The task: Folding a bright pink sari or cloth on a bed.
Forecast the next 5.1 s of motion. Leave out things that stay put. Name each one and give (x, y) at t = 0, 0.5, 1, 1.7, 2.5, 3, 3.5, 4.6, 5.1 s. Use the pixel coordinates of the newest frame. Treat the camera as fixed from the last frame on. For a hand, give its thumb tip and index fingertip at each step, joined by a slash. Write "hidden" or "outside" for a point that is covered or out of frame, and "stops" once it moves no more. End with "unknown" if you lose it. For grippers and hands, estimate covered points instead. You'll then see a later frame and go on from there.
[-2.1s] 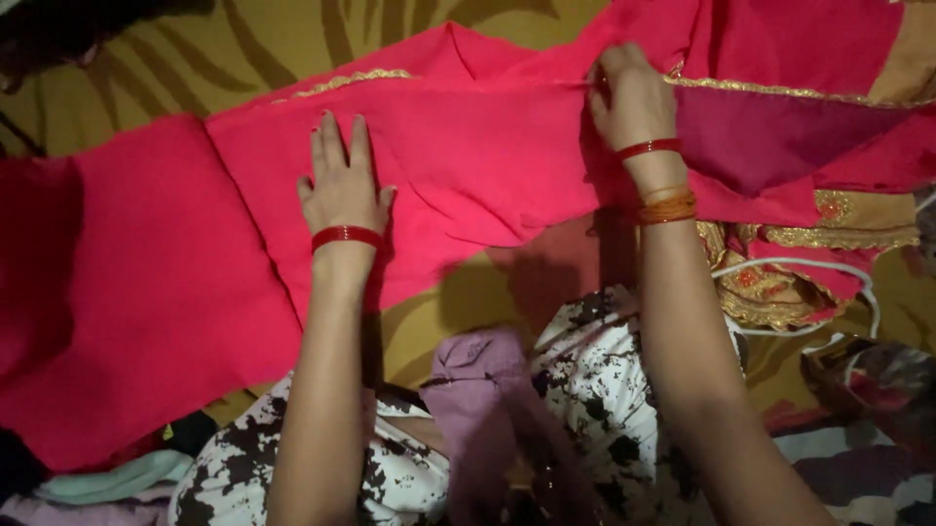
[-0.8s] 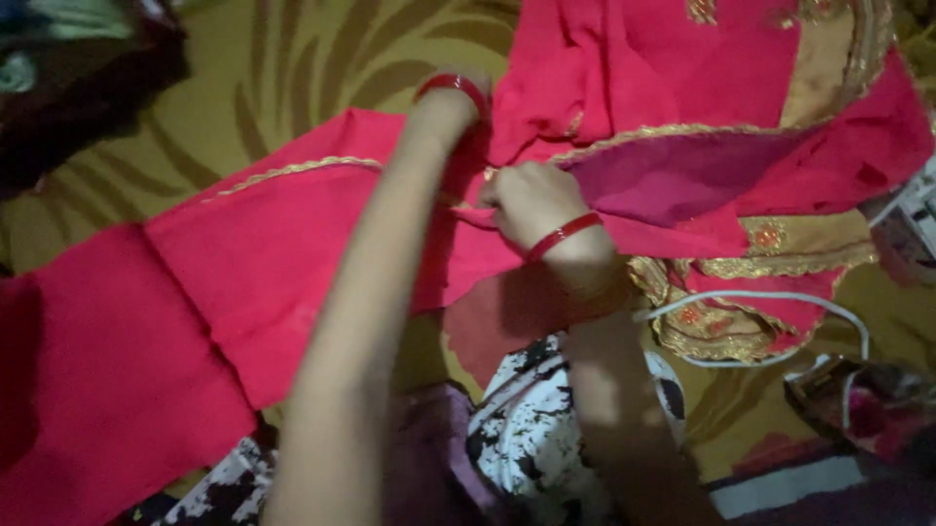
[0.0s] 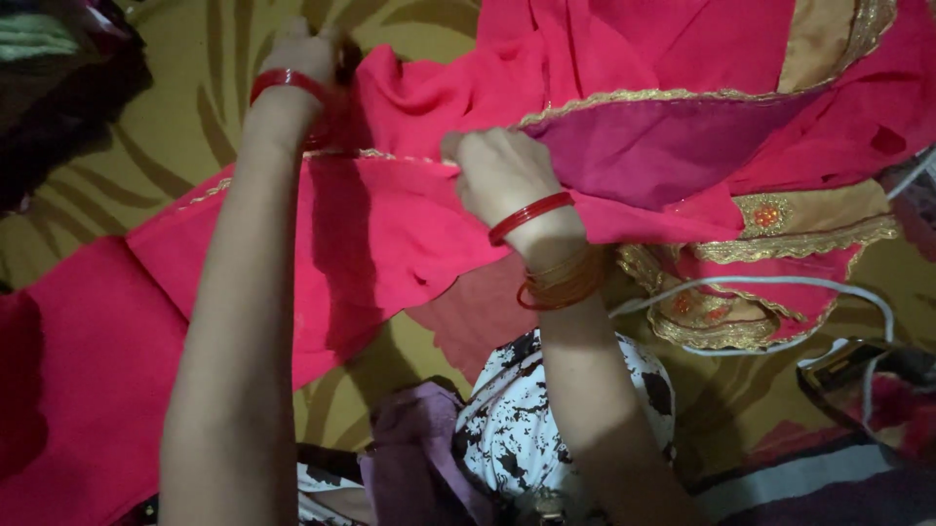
bright pink sari with gold border: (417, 219) (444, 227) (423, 225) (402, 201) (403, 196) (410, 165) (392, 166) (351, 189) (362, 183)
left hand: (349, 66)/(347, 37) (513, 52)/(474, 2) (482, 45)/(486, 39) (339, 143)/(345, 137) (360, 150)/(346, 154) (319, 115)/(297, 112) (380, 285)/(361, 268) (367, 290)/(338, 265) (367, 302)/(347, 267)
right hand: (470, 171)/(458, 159) (458, 183)/(455, 172) (465, 174)/(452, 162) (564, 129)/(554, 94) (810, 14)/outside outside (543, 89)/(550, 74) (467, 131)/(457, 123) (552, 122)/(550, 114)

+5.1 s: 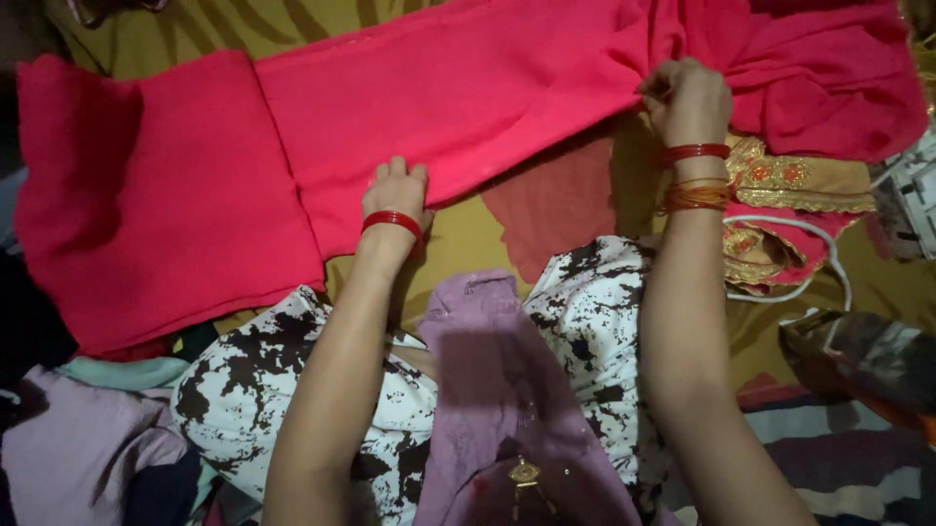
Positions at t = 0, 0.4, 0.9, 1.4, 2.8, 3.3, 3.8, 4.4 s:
bright pink sari with gold border: (461, 102) (460, 110) (456, 109) (446, 120) (447, 106) (448, 110) (457, 102) (418, 112)
left hand: (427, 216)/(418, 178) (415, 201)/(415, 185) (445, 210)/(428, 185) (437, 159)/(423, 105) (446, 138)/(398, 52) (433, 135)/(385, 52) (380, 194)/(353, 177) (150, 206)/(48, 180)
right hand: (640, 95)/(641, 87) (635, 128)/(638, 130) (531, 144)/(533, 94) (534, 23)/outside (507, 59)/outside (529, 50)/outside (466, 178)/(465, 122) (328, 220)/(316, 186)

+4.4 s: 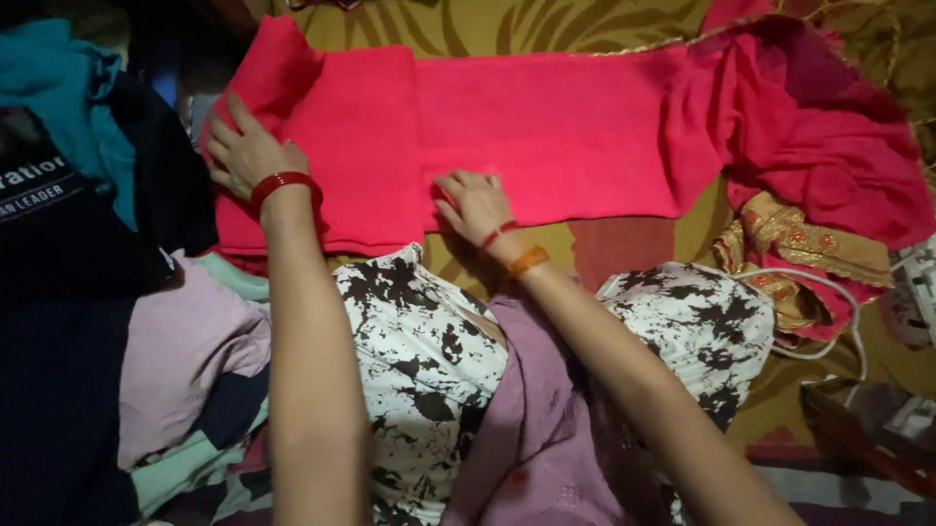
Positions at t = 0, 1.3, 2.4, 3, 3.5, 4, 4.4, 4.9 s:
bright pink sari with gold border: (548, 139) (530, 143) (595, 141) (591, 148) (596, 151) (595, 160) (560, 170) (519, 139)
left hand: (292, 144)/(231, 93) (271, 92)/(258, 74) (452, 150)/(408, 112) (435, 130)/(405, 118) (457, 75)/(426, 57) (438, 95)/(400, 102) (352, 109)/(309, 97) (412, 90)/(386, 57)
right hand: (439, 203)/(437, 172) (376, 194)/(375, 154) (590, 161)/(614, 119) (439, 236)/(430, 216) (442, 236)/(430, 217) (445, 235)/(423, 211) (390, 249)/(363, 219) (507, 155)/(502, 144)

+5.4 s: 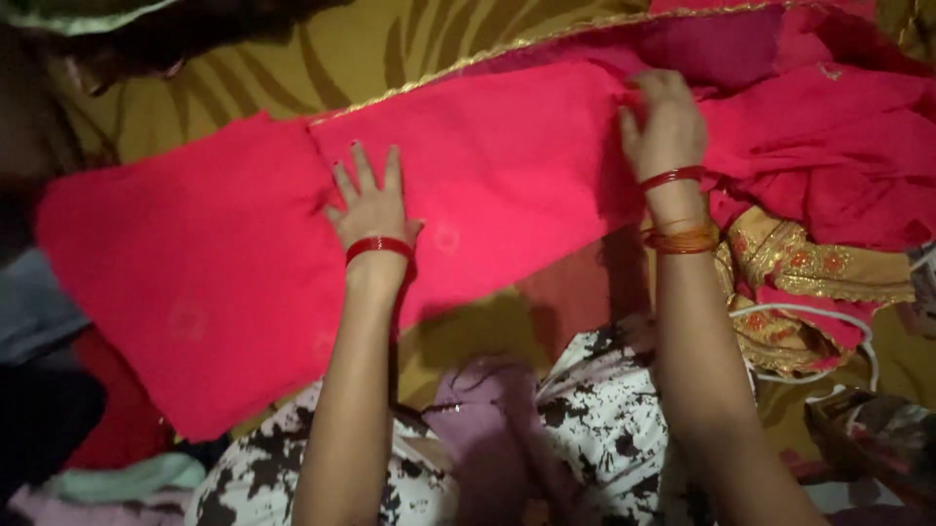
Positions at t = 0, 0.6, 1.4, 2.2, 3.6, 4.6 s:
bright pink sari with gold border: (475, 190) (474, 191) (480, 201) (484, 176) (478, 170) (450, 177)
left hand: (423, 224)/(389, 143) (423, 205)/(372, 129) (374, 156)/(367, 119) (477, 226)/(453, 138) (496, 231)/(475, 152) (484, 248)/(458, 187)
right hand: (624, 113)/(631, 83) (733, 65)/(736, 63) (716, 58)/(755, 18) (684, 95)/(748, 26) (620, 103)/(625, 65) (504, 209)/(519, 148)

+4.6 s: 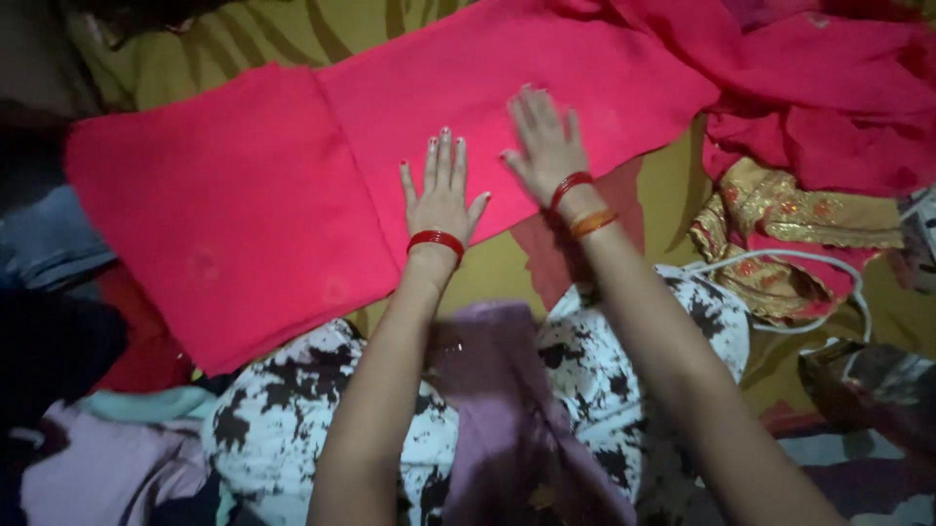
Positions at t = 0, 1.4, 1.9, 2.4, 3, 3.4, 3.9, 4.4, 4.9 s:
bright pink sari with gold border: (453, 131) (464, 78) (445, 89) (464, 142) (494, 158) (511, 148) stops
left hand: (487, 195)/(461, 137) (463, 119)/(453, 67) (447, 139)/(444, 67) (472, 67)/(465, 10) (465, 144)/(463, 132) (456, 169)/(448, 163) (453, 177)/(445, 171) (453, 180)/(442, 176) (446, 184)/(438, 178)
right hand: (504, 159)/(515, 100) (522, 118)/(517, 69) (498, 20)/outside (502, 58)/(502, 36) (672, 42)/(672, 7) (701, 76)/(702, 62) (650, 91)/(660, 78) (681, 132)/(677, 127) (639, 162)/(649, 145)

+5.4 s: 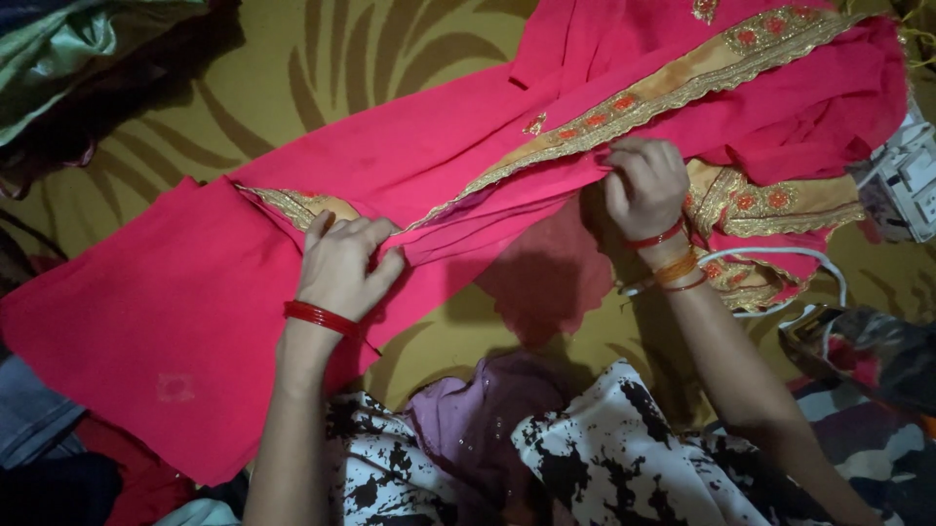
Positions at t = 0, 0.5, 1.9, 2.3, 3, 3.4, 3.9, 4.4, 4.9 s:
bright pink sari with gold border: (453, 197) (451, 197) (450, 192) (448, 182) (429, 159) (422, 155) (420, 151) (421, 164) (422, 173)
left hand: (394, 252)/(388, 244) (394, 253)/(387, 244) (395, 213)/(388, 210) (398, 174)/(399, 162) (405, 169)/(407, 158) (392, 160)/(393, 149) (352, 117)/(337, 103) (373, 136)/(343, 94) (479, 234)/(464, 183)

